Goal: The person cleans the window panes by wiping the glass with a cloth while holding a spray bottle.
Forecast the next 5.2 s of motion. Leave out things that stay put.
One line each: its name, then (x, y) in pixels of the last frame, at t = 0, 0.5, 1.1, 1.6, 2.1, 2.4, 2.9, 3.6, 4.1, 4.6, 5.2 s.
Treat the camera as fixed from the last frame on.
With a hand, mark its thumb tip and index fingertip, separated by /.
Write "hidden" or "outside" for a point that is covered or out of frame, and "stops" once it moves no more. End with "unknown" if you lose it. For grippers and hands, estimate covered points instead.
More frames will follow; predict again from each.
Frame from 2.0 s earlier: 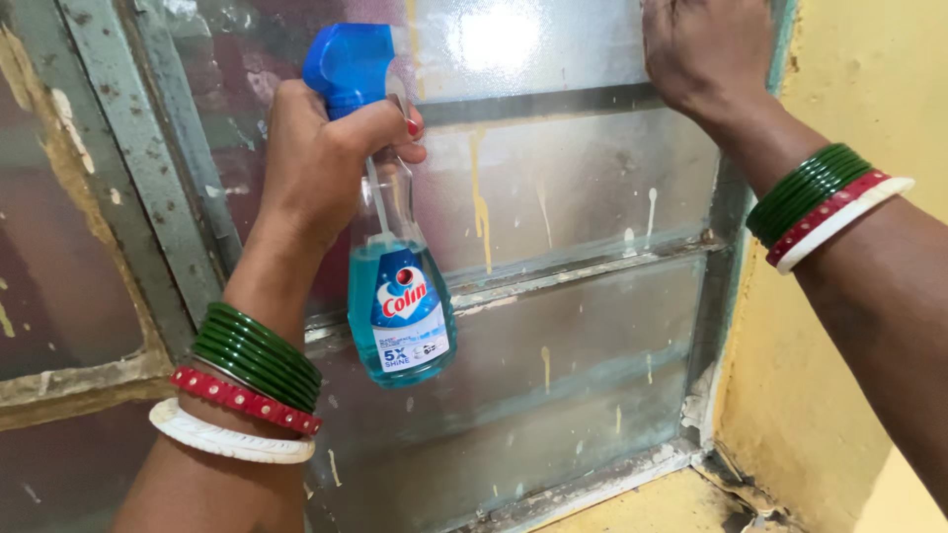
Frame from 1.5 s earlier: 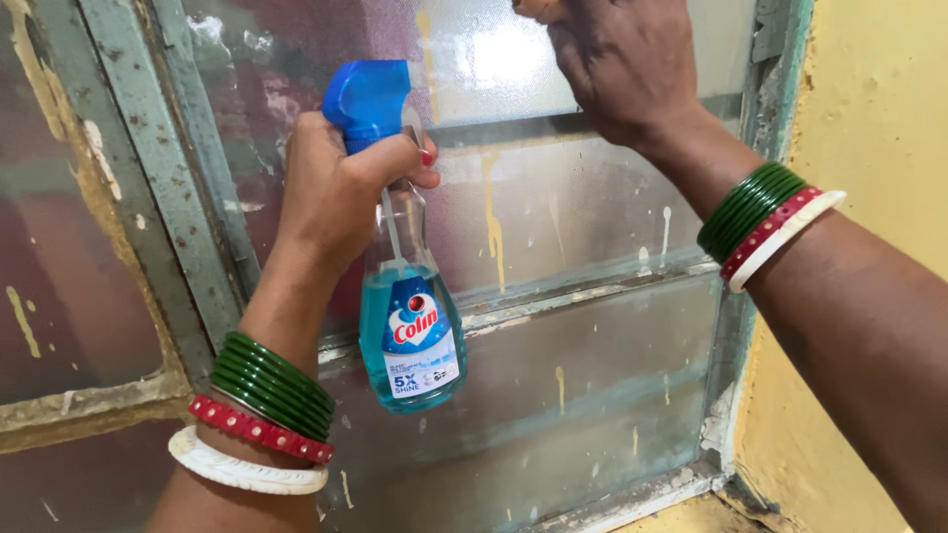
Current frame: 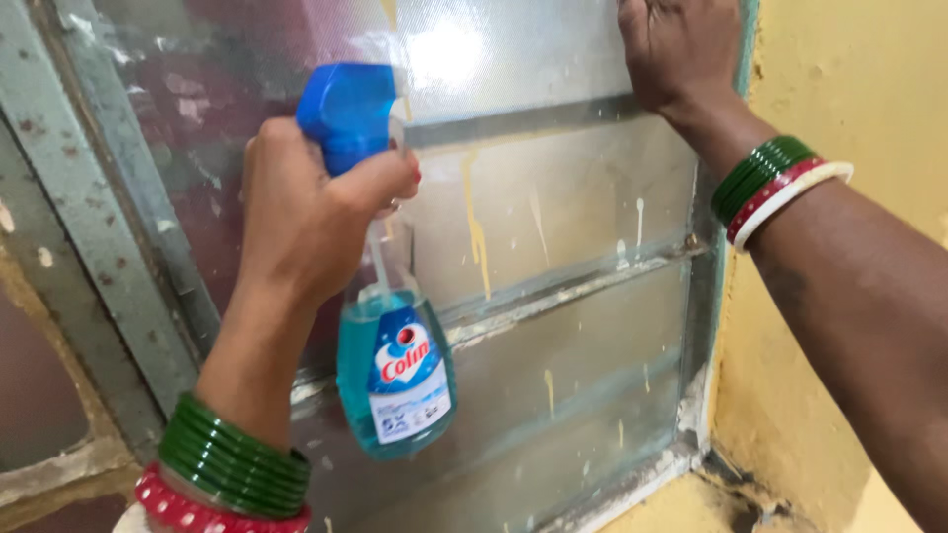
blue Colin spray bottle: (384, 269) (440, 248) (517, 240) (527, 243) (523, 245) (530, 245) (520, 244) (498, 244) (486, 255) (502, 256) (350, 320)
orange cloth: hidden hidden outside (658, 48) (654, 98) (656, 18) (643, 96) (602, 198) (615, 169) (564, 220) (626, 109)
left hand: (399, 162)/(388, 181) (449, 139)/(447, 131) (520, 148)/(524, 136) (543, 154)/(540, 154) (545, 161)/(539, 161) (551, 157)/(546, 160) (542, 160)/(535, 163) (519, 160)/(512, 163) (505, 167)/(501, 172) (526, 161)/(522, 166) (373, 226)/(375, 219)
right hand: (639, 8)/(637, 16) (632, 7)/outside outside (645, 85)/(695, 14) (665, 148)/(672, 89) (663, 38)/(663, 15) (643, 139)/(665, 79) (624, 234)/(612, 185) (613, 218)/(623, 158) (565, 266)/(555, 200) (598, 161)/(636, 98)

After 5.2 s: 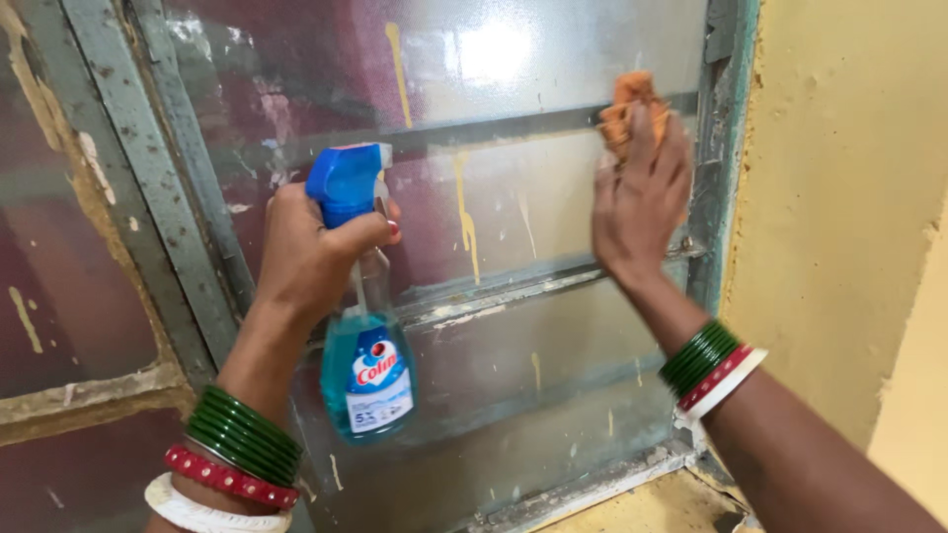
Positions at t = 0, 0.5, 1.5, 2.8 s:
blue Colin spray bottle: (363, 299) (361, 298) (344, 314) (231, 350)
orange cloth: (633, 116) (462, 182) (542, 65) (482, 63)
left hand: (383, 222)/(387, 216) (375, 228)/(378, 220) (373, 244)/(376, 237) (260, 258)/(264, 255)
right hand: (607, 164)/(641, 105) (506, 234)/(484, 172) (568, 123)/(570, 57) (501, 125)/(493, 59)

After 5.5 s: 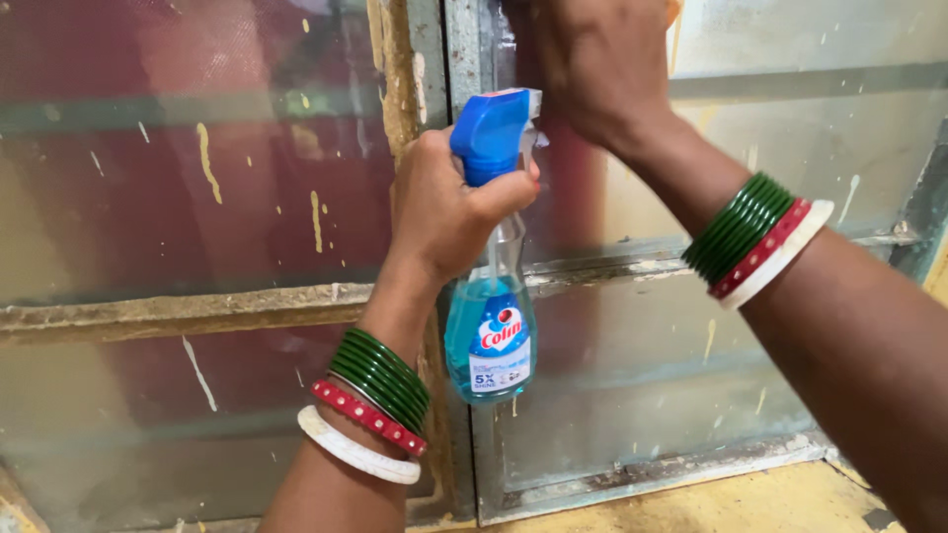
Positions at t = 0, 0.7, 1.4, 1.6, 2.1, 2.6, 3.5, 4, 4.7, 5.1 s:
blue Colin spray bottle: (490, 255) (512, 264) (509, 277) (510, 281) (504, 277) (522, 272) (507, 274) (530, 272) (576, 289) (567, 283)
orange cloth: (671, 12) (566, 95) (603, 203) (598, 198) (606, 176) (814, 140) (669, 163) (823, 65) (675, 62) (841, 31)
left hand: (530, 178)/(527, 170) (528, 183)/(538, 164) (548, 203)/(535, 200) (550, 201)/(531, 202) (545, 203)/(540, 198) (546, 205)/(552, 196) (514, 203)/(527, 186) (557, 176)/(543, 176) (607, 222)/(600, 215) (598, 223)/(591, 208)
right hand: (547, 15)/outside (537, 163)/(534, 96) (560, 248)/(557, 188) (573, 245)/(560, 188) (602, 247)/(603, 180) (786, 174)/(853, 105) (669, 218)/(670, 162) (814, 119)/(877, 31) (667, 122)/(695, 40) (834, 52)/outside

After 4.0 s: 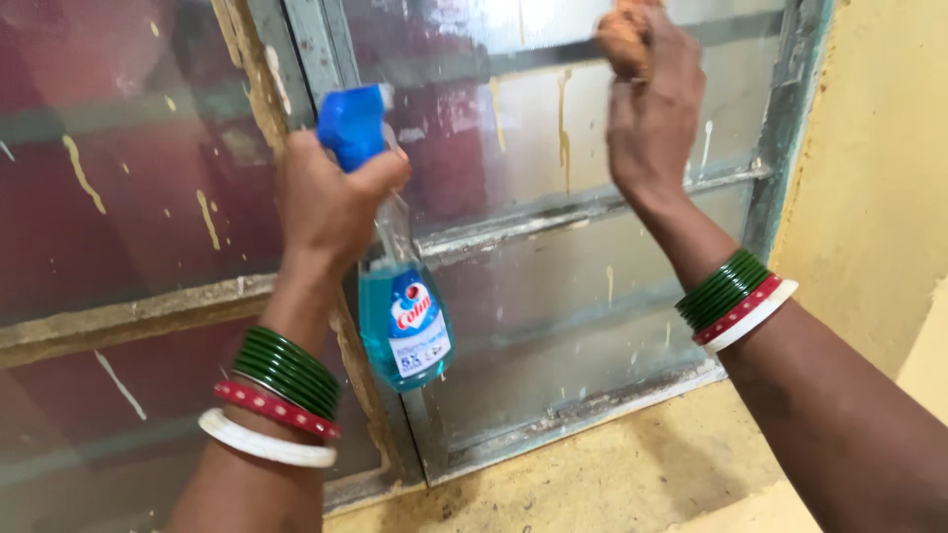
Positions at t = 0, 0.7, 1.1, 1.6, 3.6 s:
blue Colin spray bottle: (390, 249) (437, 260) (430, 255) (431, 256) (452, 256)
orange cloth: (627, 37) (502, 43) (636, 6) outside outside
left hand: (396, 157)/(388, 158) (456, 195)/(452, 189) (449, 196)/(444, 184) (448, 197)/(441, 182) (446, 206)/(455, 178)
right hand: (631, 85)/(658, 5) (510, 99)/(510, 23) (635, 25)/outside (356, 8)/outside outside

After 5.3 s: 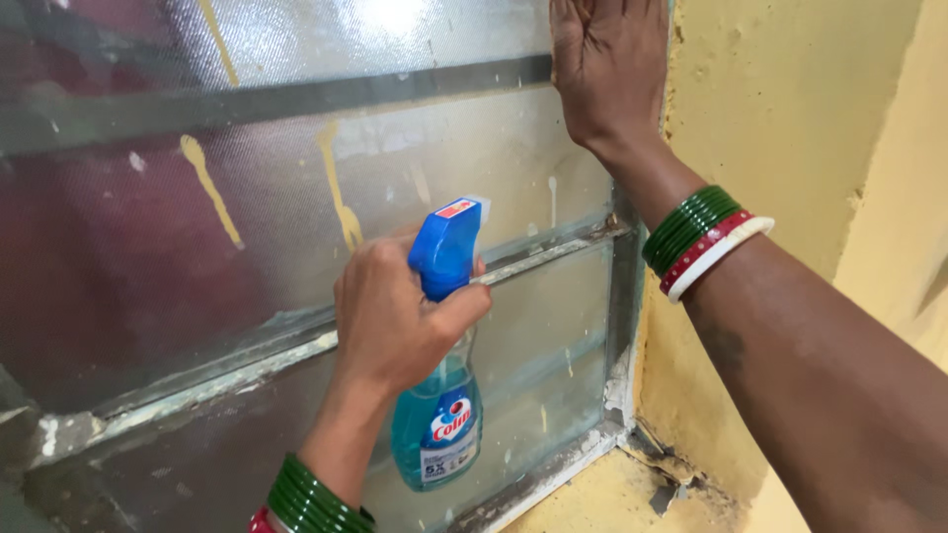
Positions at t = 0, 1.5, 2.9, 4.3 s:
blue Colin spray bottle: (440, 352) (440, 366) (279, 446) (250, 468)
orange cloth: hidden (554, 158) (407, 232) outside
left hand: (478, 290)/(466, 275) (484, 298)/(470, 276) (291, 353)/(305, 337) (284, 374)/(290, 364)

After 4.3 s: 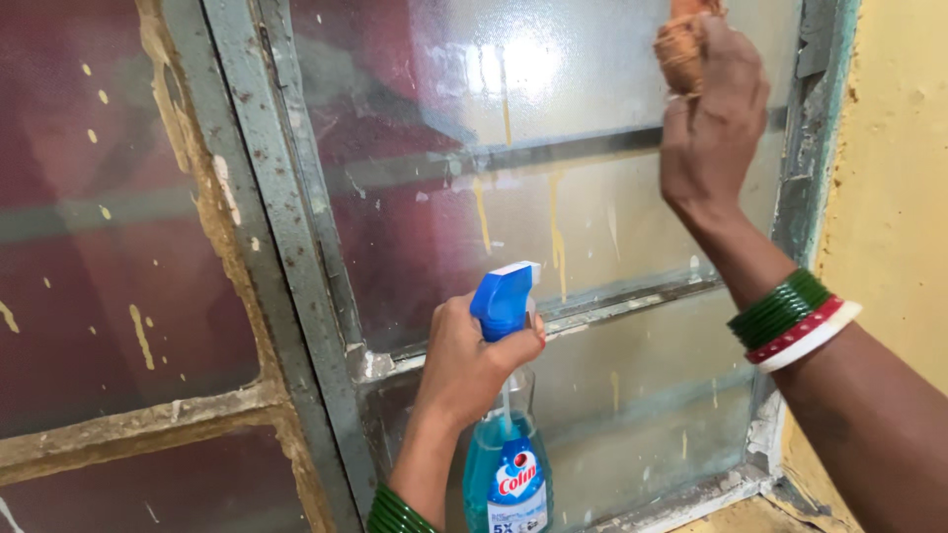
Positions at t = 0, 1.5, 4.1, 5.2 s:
blue Colin spray bottle: (505, 407) (459, 405) (349, 422) (373, 415)
orange cloth: (684, 50) (544, 205) hidden (475, 306)
left hand: (537, 336)/(533, 333) (485, 318)/(482, 314) (375, 345)/(380, 330) (388, 336)/(389, 323)
right hand: (683, 105)/(709, 27) (585, 244)/(541, 200) unknown

